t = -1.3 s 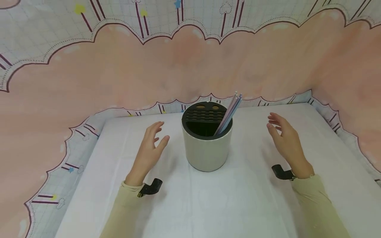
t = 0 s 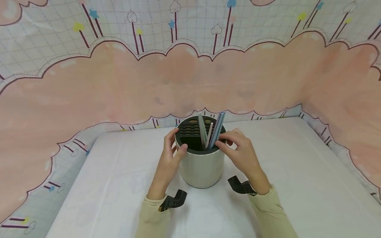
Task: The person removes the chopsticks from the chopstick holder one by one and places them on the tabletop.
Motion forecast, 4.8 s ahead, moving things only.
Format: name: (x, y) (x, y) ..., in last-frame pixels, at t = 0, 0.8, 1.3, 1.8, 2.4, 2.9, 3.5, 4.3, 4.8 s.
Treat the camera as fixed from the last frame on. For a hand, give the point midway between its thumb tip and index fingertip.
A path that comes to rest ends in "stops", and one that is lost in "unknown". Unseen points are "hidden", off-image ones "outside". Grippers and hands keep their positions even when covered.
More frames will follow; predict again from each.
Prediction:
light blue chopstick: (217, 130) (220, 123) (231, 119) (248, 114) (250, 128) (246, 146) (251, 156) (250, 158) (246, 154)
right hand: (213, 142) (214, 138) (216, 134) (244, 121) (257, 119) (242, 140) (247, 152) (246, 151) (238, 132)

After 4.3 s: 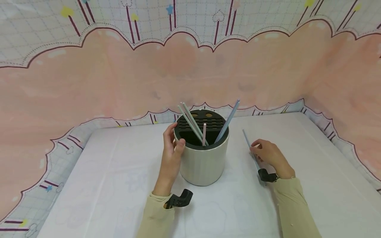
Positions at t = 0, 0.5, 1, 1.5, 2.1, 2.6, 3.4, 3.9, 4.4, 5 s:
lavender chopstick: hidden hidden hidden hidden (224, 125) (221, 125) (237, 116) (270, 116) (296, 109) (260, 117)
right hand: (247, 148) (239, 128) (230, 124) (223, 127) (216, 134) (214, 140) (222, 130) (248, 120) (279, 110) (251, 120)

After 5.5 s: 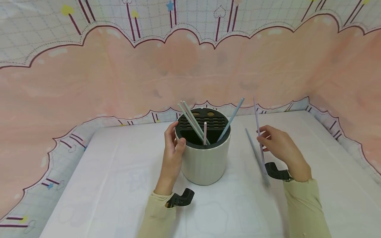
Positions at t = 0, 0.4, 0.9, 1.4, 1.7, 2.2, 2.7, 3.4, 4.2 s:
lavender chopstick: (260, 138) (258, 143) (260, 153) (259, 155) stops
lavender chopstick: hidden hidden hidden hidden hidden hidden hidden (228, 122) (215, 128)
right hand: (253, 136) (254, 143) (254, 149) (254, 149) (249, 143) (245, 132) (235, 121) (219, 129) (208, 144)

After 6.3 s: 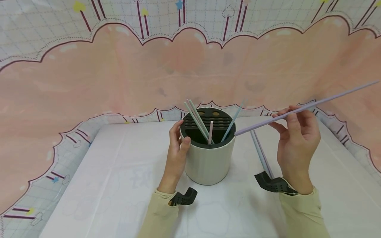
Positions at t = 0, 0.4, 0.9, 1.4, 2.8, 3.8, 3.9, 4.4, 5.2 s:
lavender chopstick: (304, 108) (275, 111) (257, 128) (255, 139) (254, 153) hidden hidden hidden (252, 144)
light blue chopstick: (231, 124) (231, 124) (231, 124) (231, 124) (231, 124) (231, 124) (235, 121) (228, 122) (214, 126)
right hand: (283, 111) (263, 116) (250, 127) (250, 140) (244, 139) (231, 122) (227, 125) (220, 139) (210, 144)

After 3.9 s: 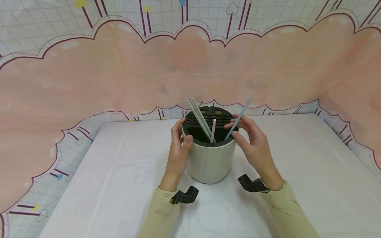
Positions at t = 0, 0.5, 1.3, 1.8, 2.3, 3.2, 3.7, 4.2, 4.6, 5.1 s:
light blue chopstick: (238, 119) (231, 121) (216, 124) (239, 120) (274, 112) (272, 111) (256, 138) (254, 148) (253, 155) (253, 154)
right hand: (229, 124) (222, 138) (212, 143) (223, 135) (254, 118) (262, 118) (251, 134) (248, 143) (246, 147) (246, 146)

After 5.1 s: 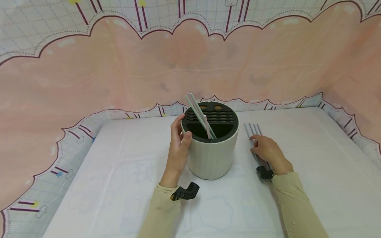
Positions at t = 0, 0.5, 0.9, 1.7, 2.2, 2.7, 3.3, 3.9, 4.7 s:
light blue chopstick: (254, 153) (247, 131) stops
pale green chopstick: (199, 116) (199, 116) (199, 116) (199, 116) (199, 116) (199, 116) (196, 123) (205, 125) (239, 117)
right hand: (247, 145) (245, 141) (243, 128) (236, 121) (217, 128) (212, 130) (208, 135) (210, 136) (225, 126)

